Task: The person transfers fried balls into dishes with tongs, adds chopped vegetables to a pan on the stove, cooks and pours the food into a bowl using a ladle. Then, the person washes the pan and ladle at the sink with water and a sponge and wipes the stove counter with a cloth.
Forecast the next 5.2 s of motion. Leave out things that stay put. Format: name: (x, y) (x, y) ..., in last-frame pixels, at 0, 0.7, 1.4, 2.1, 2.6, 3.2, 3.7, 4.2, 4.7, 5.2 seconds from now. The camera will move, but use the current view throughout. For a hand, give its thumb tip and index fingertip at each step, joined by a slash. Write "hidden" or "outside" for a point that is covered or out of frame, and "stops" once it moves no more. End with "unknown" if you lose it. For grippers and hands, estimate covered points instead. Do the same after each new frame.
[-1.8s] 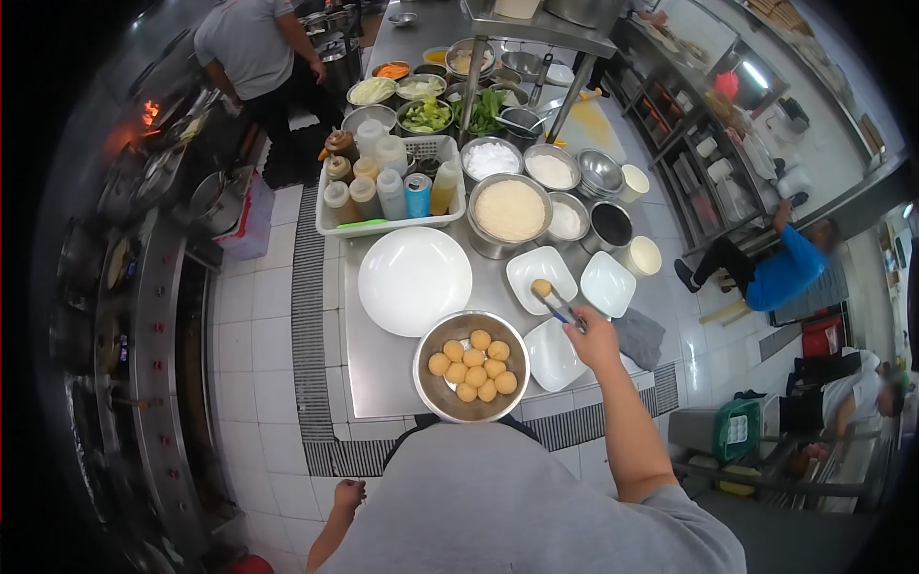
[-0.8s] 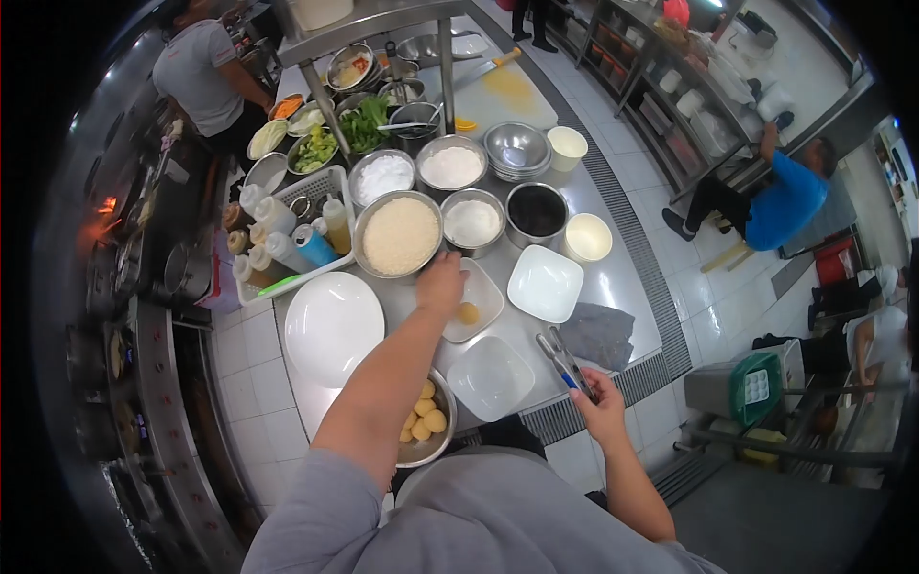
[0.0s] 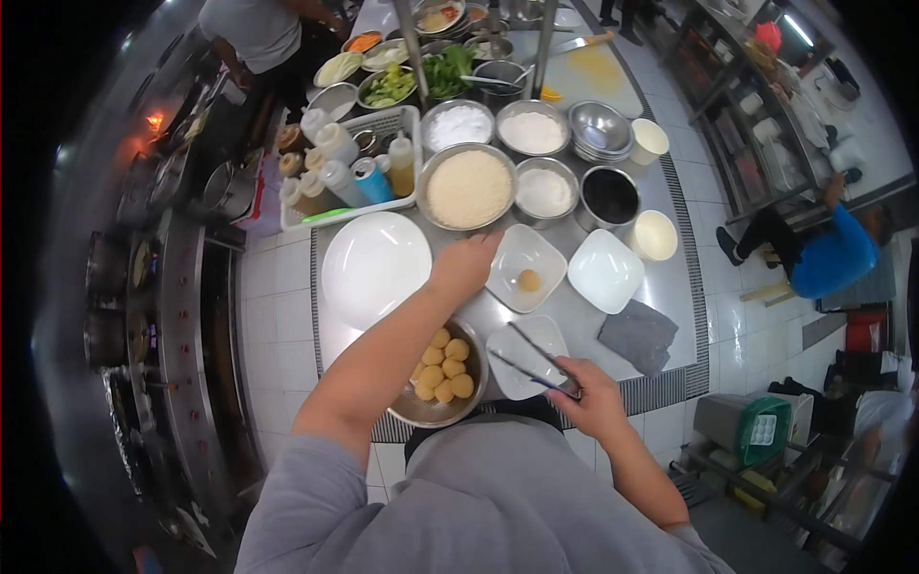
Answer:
metal tongs with blue grips: (538, 364) (507, 325) (461, 359) (469, 399) (513, 302) (534, 379) (457, 408) (552, 380) (493, 398) (454, 379)
golden fried ball: (457, 350) (486, 297) (508, 258) stops
golden fried ball: (439, 339) (439, 339) (443, 327) (520, 285) stops
golden fried ball: (462, 386) (462, 386) (462, 386) (458, 387) (491, 277) stops
golden fried ball: (454, 367) (454, 367) (454, 367) (454, 367) (454, 367) (481, 363) (440, 393) stops
golden fried ball: (444, 392) (444, 392) (444, 392) (444, 392) (444, 392) (444, 392) (432, 397) (513, 380) (453, 409) (453, 409)
golden fried ball: (432, 376) (432, 376) (432, 376) (432, 376) (432, 376) (432, 376) (432, 376) (432, 376) (457, 380) (503, 376)
left hand: (479, 251)/(496, 228) (340, 442)/(336, 438) (347, 433)/(345, 431) (357, 451)/(356, 449) (357, 447)/(356, 444) (357, 440)/(356, 438) stops
right hand: (558, 387)/(566, 353) (516, 348)/(530, 324) (473, 379)/(485, 356) (487, 412)/(497, 393) (524, 328)/(539, 299) (550, 402)/(563, 379) (474, 417)/(483, 397) (565, 406)/(581, 386) (506, 420)/(512, 396) (479, 392)/(481, 367)

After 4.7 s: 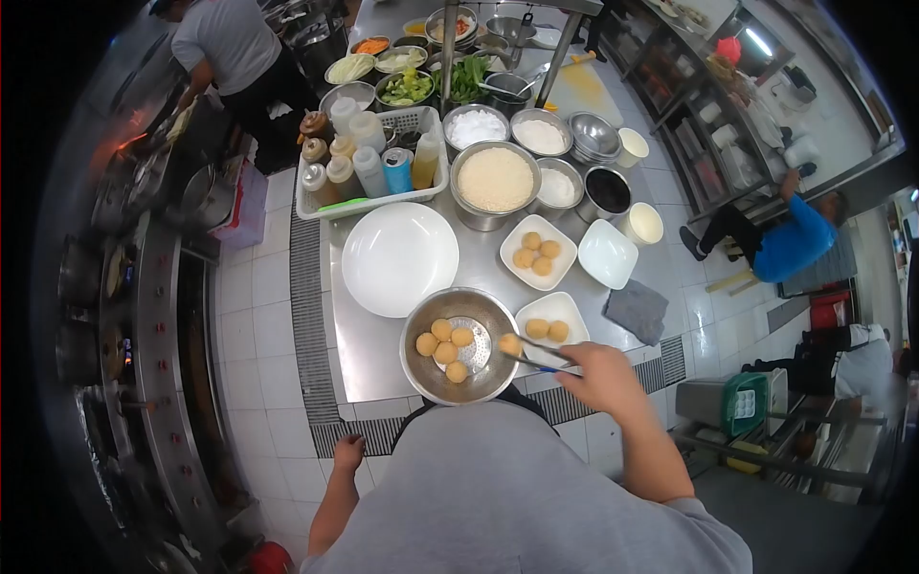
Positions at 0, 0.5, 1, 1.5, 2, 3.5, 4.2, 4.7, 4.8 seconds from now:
metal tongs with blue grips: (544, 357) (498, 350) (571, 327) (532, 316) (588, 282) (595, 294) (491, 375) (643, 304) (643, 297)
golden fried ball: (510, 344) (566, 327) stops
golden fried ball: (461, 336) (461, 336) (550, 312) stops
golden fried ball: (441, 329) (441, 329) (441, 329) (490, 298) (615, 253) stops
golden fried ball: (427, 344) (427, 344) (427, 344) (427, 344) (427, 344) (571, 268) (601, 263) stops
golden fried ball: (457, 372) (457, 372) (457, 372) (457, 372) (457, 372) (457, 372) (457, 372) (619, 279) (621, 276)
left hand: (362, 435)/(360, 434) (363, 440)/(361, 438) (367, 444)/(365, 443) (362, 434)/(361, 433) (361, 442)/(359, 441) (366, 450)/(364, 448) (364, 433)/(362, 432) (362, 400)/(360, 407) (363, 401)/(362, 410)
right hand: (561, 375)/(561, 354) (524, 359)/(523, 336) (589, 344)/(594, 321) (549, 332)/(549, 312) (589, 300)/(601, 281) (606, 310)/(613, 294) (515, 383)/(511, 357) (651, 320)/(661, 304) (650, 314)/(661, 299)

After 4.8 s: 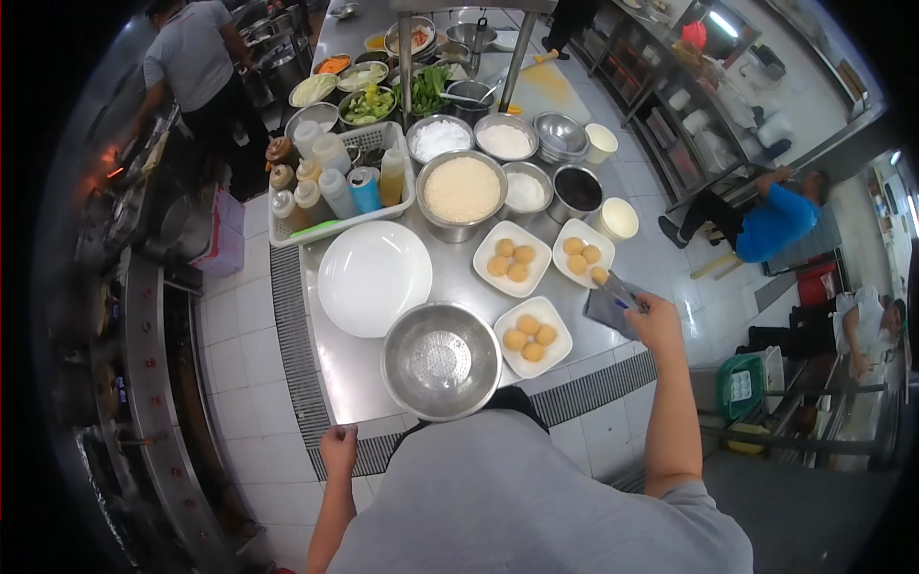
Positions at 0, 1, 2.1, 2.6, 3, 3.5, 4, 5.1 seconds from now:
metal tongs with blue grips: (622, 294) (468, 90) hidden hidden hidden hidden hidden hidden
steel colander bowl: (441, 362) (363, 448) (214, 511) (204, 560) (179, 548) (183, 550) (185, 549) hidden
glass pan lid with black knob: hidden (105, 390) (105, 390) (105, 390) (105, 390) (105, 390) (129, 485) hidden
left hand: (353, 423)/(352, 432) (375, 492)/(373, 485) (233, 534)/(236, 531) (215, 570)/(218, 569) (185, 561)/(188, 560) (183, 562)/(188, 561) (196, 569)/(203, 569) (127, 362)/(129, 365)
right hand: (631, 310)/(641, 294) (470, 91)/(486, 91) (214, 295)/(211, 276) (107, 395)/(102, 389) (103, 398)/(96, 387) (100, 389)/(99, 383) (125, 484)/(125, 483) (193, 357)/(198, 345)

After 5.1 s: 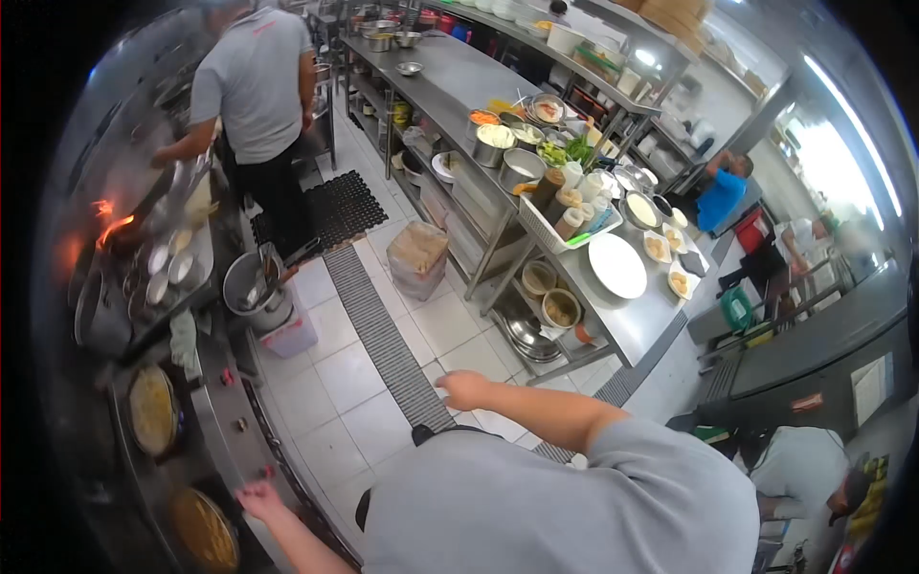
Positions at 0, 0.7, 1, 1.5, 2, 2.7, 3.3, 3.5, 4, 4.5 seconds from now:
handful of sliced cabbage: hidden hidden hidden hidden (492, 131) (500, 126) (513, 134) (503, 132) stops
left hand: (233, 484)/(244, 486) (302, 426)/(306, 435) (328, 259)/(326, 261) (365, 187)/(364, 189) (451, 114)/(453, 115) (491, 125)/(508, 115) (490, 123)/(500, 116) (490, 112)/(493, 108) (493, 121)/(496, 117) (489, 129)/(497, 124)
right hand: (450, 401)/(444, 389) (437, 284)/(441, 272) (470, 159)/(491, 153) (488, 134)/(512, 129) (493, 138)/(511, 130) (495, 130)/(511, 127) (506, 133)/(522, 137) (500, 135)/(516, 134) stops

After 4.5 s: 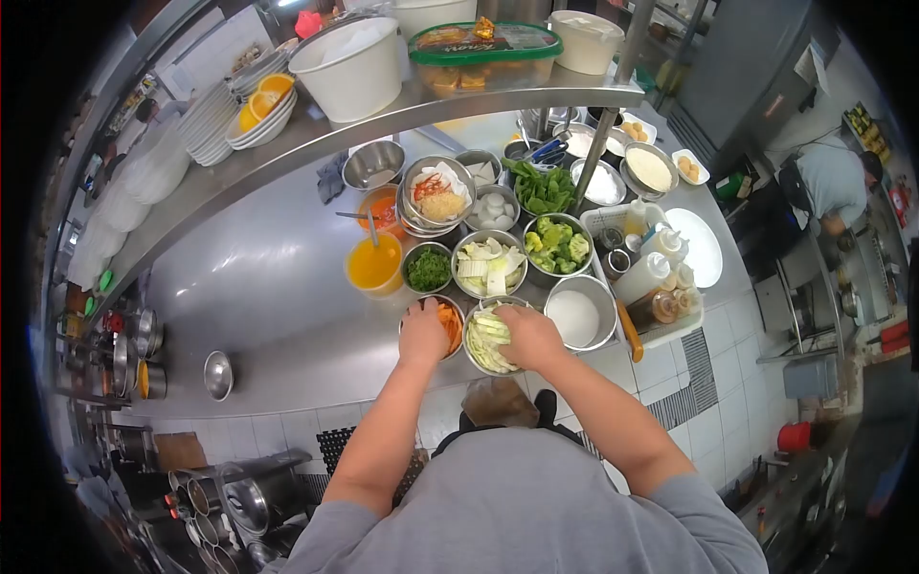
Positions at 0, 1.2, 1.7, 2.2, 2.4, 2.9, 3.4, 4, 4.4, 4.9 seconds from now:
handful of sliced cabbage: (490, 331) (483, 328) (493, 322) (499, 318) (516, 321) (656, 448) outside outside stops
handful of carrot strips: (445, 316) (411, 300) (414, 299) (399, 290) (393, 290) (493, 356) (732, 400) (791, 454) (790, 538) outside
left hand: (441, 322)/(429, 301) (417, 308)/(410, 290) (416, 306)/(408, 289) (409, 299)/(402, 280) (402, 299)/(400, 283) (525, 366)/(527, 347) (771, 437)/(773, 424) (805, 484)/(804, 474) (788, 541)/(787, 540) outside
right hand: (506, 341)/(501, 311) (497, 339)/(497, 303) (499, 337)/(495, 298) (501, 339)/(509, 299) (510, 348)/(516, 310) (667, 472)/(680, 449) outside outside outside outside

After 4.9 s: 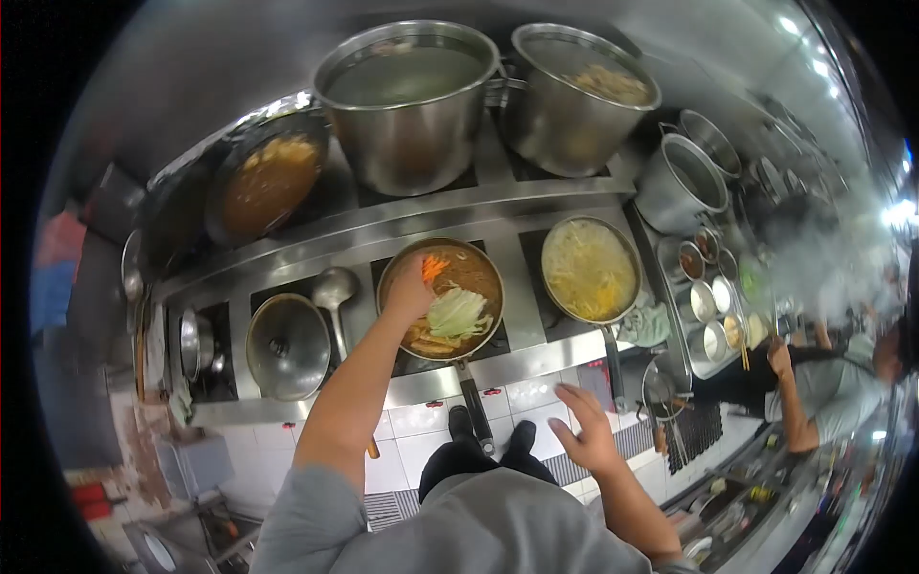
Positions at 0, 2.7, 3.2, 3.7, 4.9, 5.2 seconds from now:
handful of carrot strips: (432, 268) hidden hidden (420, 284) stops
pinch of chopped green onions: hidden hidden outside hidden (428, 299) (425, 302)

